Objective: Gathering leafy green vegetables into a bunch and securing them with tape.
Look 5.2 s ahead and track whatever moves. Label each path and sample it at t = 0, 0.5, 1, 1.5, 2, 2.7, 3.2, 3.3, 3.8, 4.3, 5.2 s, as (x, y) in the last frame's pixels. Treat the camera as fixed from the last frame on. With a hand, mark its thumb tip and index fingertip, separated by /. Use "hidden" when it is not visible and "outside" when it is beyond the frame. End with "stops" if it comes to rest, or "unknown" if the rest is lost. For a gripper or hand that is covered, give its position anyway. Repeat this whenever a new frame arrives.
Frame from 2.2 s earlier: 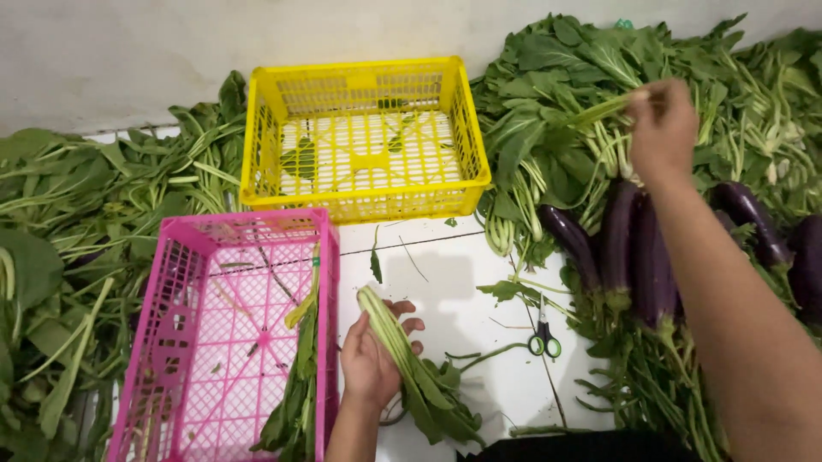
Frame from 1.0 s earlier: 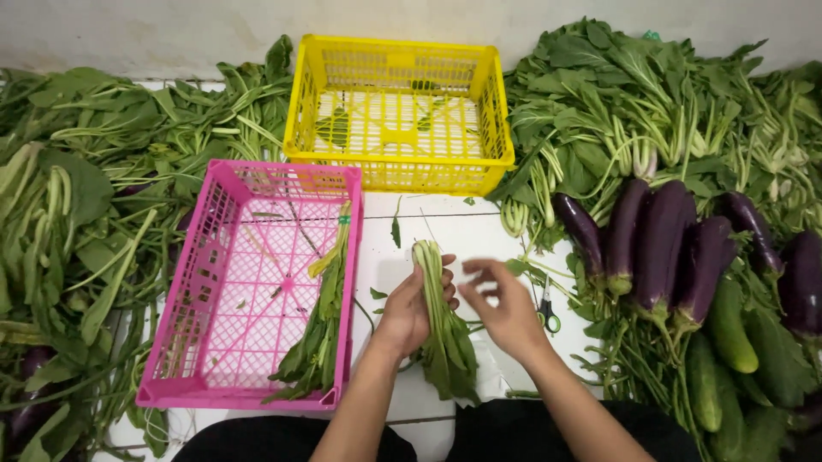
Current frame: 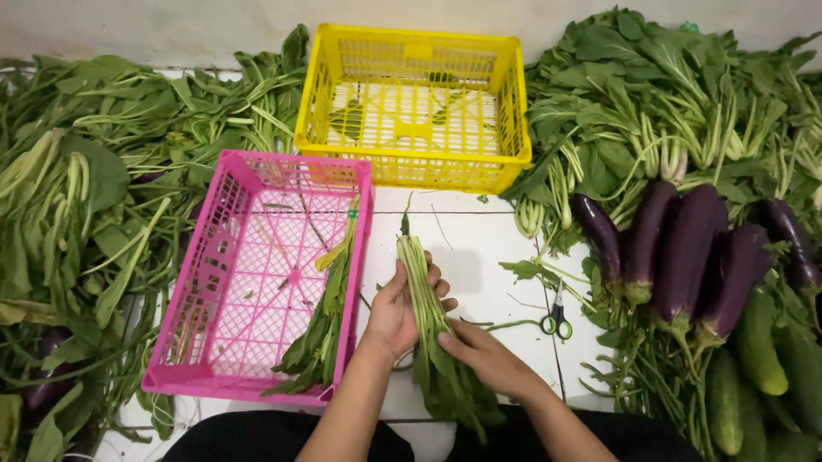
bunch of leafy greens: (435, 336) (438, 327) (450, 328) (442, 323) (437, 333) (444, 321) (484, 336) (485, 342) (471, 345) (482, 363) (490, 400)
single leafy green stalk: hidden hidden hidden (506, 283) (499, 292) (532, 345) stops
roll of green tape: (402, 359) (402, 359) (402, 359) (402, 359) (402, 359) (402, 359) (402, 359) (402, 359) (415, 348) (432, 335) (464, 348)
left hand: (400, 261)/(428, 257) (400, 261)/(439, 245) (429, 268)/(452, 247) (397, 255)/(428, 235) (386, 256)/(423, 237) (392, 258)/(425, 239) (423, 271)/(435, 273) (434, 289)/(433, 293) (419, 349)/(409, 346) (428, 350)/(428, 330) (461, 362)/(468, 351)
right hand: (444, 337)/(440, 347) (492, 285)/(478, 291) (446, 317)/(447, 305) (505, 273)/(494, 275) (493, 290)/(497, 269) (454, 295)/(441, 302) (457, 317)/(462, 304) (457, 316)/(476, 298) (468, 330)/(469, 298) (474, 334)/(477, 299) (486, 341)/(477, 321)

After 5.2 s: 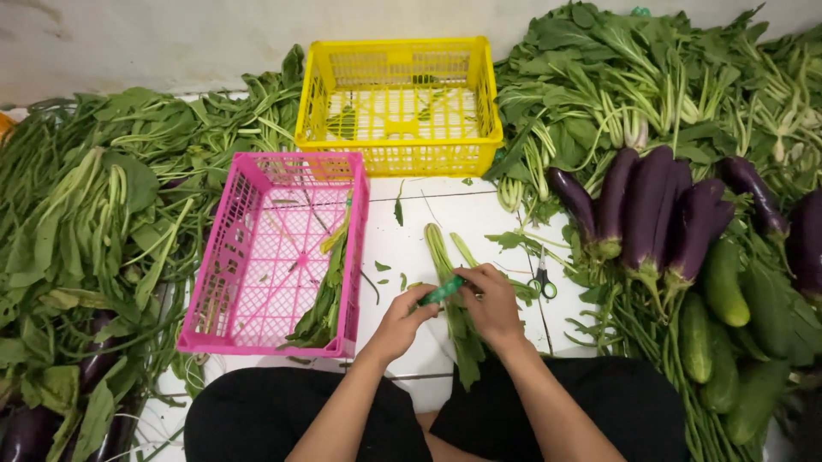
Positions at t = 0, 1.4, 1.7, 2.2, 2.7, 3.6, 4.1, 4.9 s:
roll of green tape: (441, 293) (428, 274) (429, 273) (430, 273) (429, 273) (428, 275) stops
left hand: (438, 304)/(445, 296) (433, 308)/(438, 274) (434, 309)/(438, 275) (434, 309)/(436, 274) (435, 308)/(438, 273) (435, 309)/(437, 274) (435, 313)/(439, 278) (441, 313)/(442, 279)
right hand: (462, 288)/(453, 271) (438, 296)/(433, 280) (438, 297)/(438, 283) (439, 296)/(445, 279) (439, 296)/(444, 287) (439, 297)/(444, 281) (442, 291)/(445, 283) (450, 285)/(450, 292)

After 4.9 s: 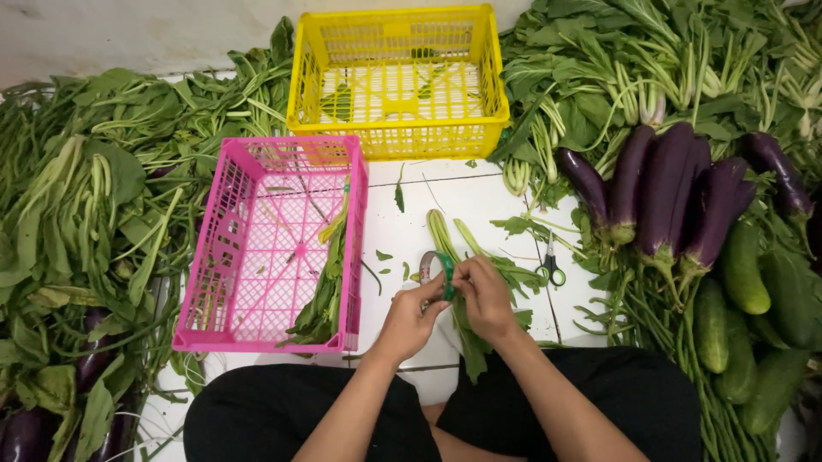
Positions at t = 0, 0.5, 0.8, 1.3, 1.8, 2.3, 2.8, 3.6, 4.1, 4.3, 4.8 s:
roll of green tape: (437, 273) (437, 277) (438, 287) (434, 307) (433, 311) (438, 306) (438, 308) (439, 323) stops
left hand: (445, 304)/(446, 269) (445, 304)/(445, 268) (451, 311)/(441, 267) (444, 308)/(448, 286) (445, 310)/(449, 286) (456, 322)/(454, 286) (459, 319)/(455, 287) (457, 341)/(459, 296) (462, 338)/(455, 285) (460, 340)/(457, 286) (460, 332)/(453, 278)
right hand: (454, 276)/(454, 283) (460, 275)/(457, 278) (460, 277)/(465, 274) (468, 263)/(472, 252) (447, 287)/(449, 282) (459, 283)/(460, 279) (474, 268)/(474, 266) (461, 281)/(461, 276) (464, 277)/(462, 278) (464, 277)/(460, 274) (561, 253)/(566, 242)

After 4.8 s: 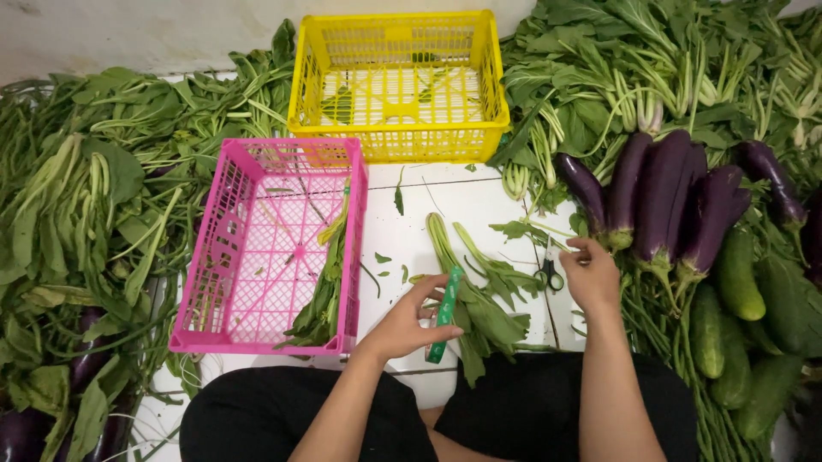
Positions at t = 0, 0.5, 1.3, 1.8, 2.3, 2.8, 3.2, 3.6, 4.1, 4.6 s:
black and green scissors: (548, 267) (549, 265) (589, 248) (502, 315) (484, 323) (480, 323) (480, 324) (482, 323) (483, 324) (496, 316)
right hand: (562, 257)/(567, 246) (545, 275)/(556, 267) (582, 254)/(597, 245) (495, 331)/(497, 309) (488, 351)/(493, 328) (482, 350)/(488, 328) (484, 350)/(491, 327) (483, 352)/(489, 325) (487, 350)/(490, 321) (506, 348)/(504, 322)

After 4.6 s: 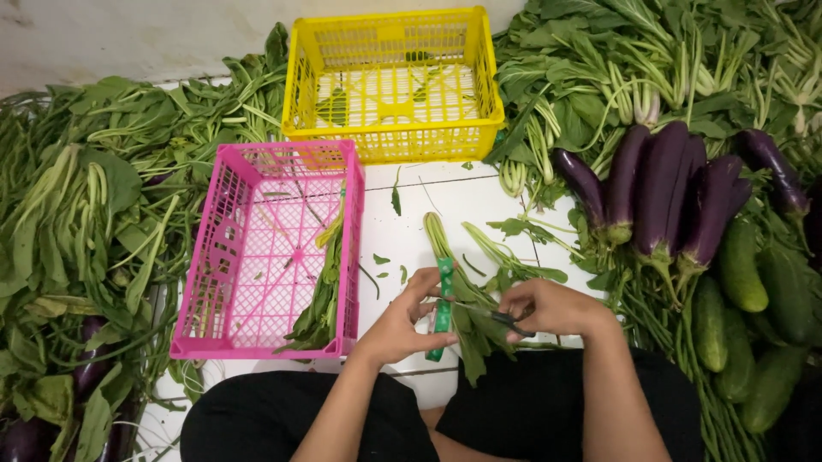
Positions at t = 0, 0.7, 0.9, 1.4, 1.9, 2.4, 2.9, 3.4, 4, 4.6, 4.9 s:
bunch of leafy greens: (471, 304) (471, 304) (471, 304) (471, 304) (471, 304) (471, 304) (454, 303) (478, 289) (425, 340) (432, 340) (431, 338)
single leafy green stalk: (507, 262) (507, 262) (507, 262) (507, 262) (507, 262) (507, 262) (507, 262) (507, 262) (507, 262) (495, 256) (478, 247)
roll of green tape: (435, 329) (445, 336) (439, 335) (437, 331) (421, 309) (389, 315) stops
strip of green tape: hidden (460, 286) (458, 284) (452, 292) (517, 217) (508, 227) hidden hidden (443, 255) (444, 248) (444, 245)
black and green scissors: (493, 313) (589, 250) (579, 250) (575, 259) stops
left hand: (457, 345)/(455, 273) (460, 353)/(461, 287) (461, 355)/(459, 284) (457, 354)/(454, 285) (427, 334)/(429, 275) (411, 273)/(411, 263) (410, 275)/(418, 270) (404, 270)/(415, 268) (400, 265)/(410, 266) (400, 262)/(427, 263) (402, 262)/(420, 262)
right hand: (504, 345)/(502, 319) (583, 266)/(576, 257) (570, 250)/(569, 240) (459, 278)/(459, 272) (523, 230)/(528, 213) (457, 276)/(495, 226) (439, 298)/(460, 242) (466, 268)/(492, 220) (430, 334)/(460, 254) (501, 262)/(511, 222) (490, 253)/(514, 216)

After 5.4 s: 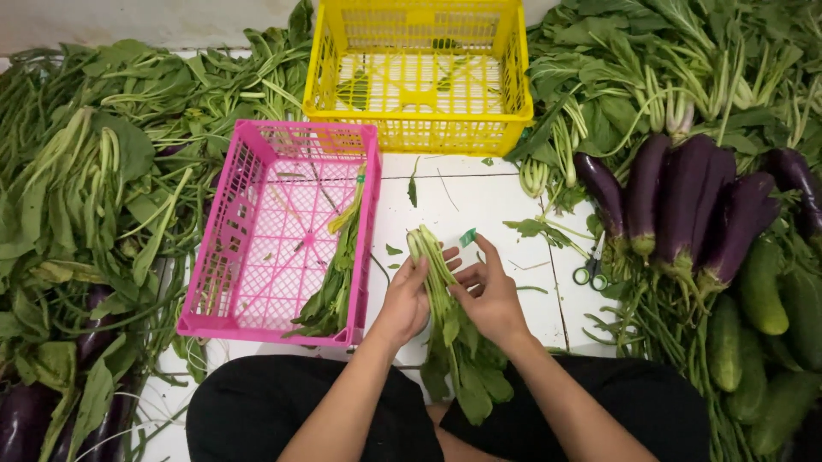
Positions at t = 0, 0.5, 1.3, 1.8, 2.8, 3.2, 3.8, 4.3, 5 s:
strip of green tape: (467, 237) (482, 234) (471, 242) (460, 264) (456, 264) (452, 267) (454, 267) (445, 258) (451, 263)
left hand: (422, 259)/(436, 245) (427, 259)/(441, 246) (446, 274)/(449, 252) (445, 274)/(452, 264) (433, 258)/(462, 257) (432, 265)/(449, 246) (433, 263)/(450, 240) (412, 259)/(435, 245) (420, 260)/(448, 248)
right hand: (454, 290)/(478, 239) (474, 265)/(493, 232) (461, 273)/(483, 236) (481, 257)/(473, 251) (476, 264)/(470, 264) (470, 265)/(466, 262) (470, 265)/(474, 263) (475, 267)/(479, 261) (468, 261)/(466, 263)

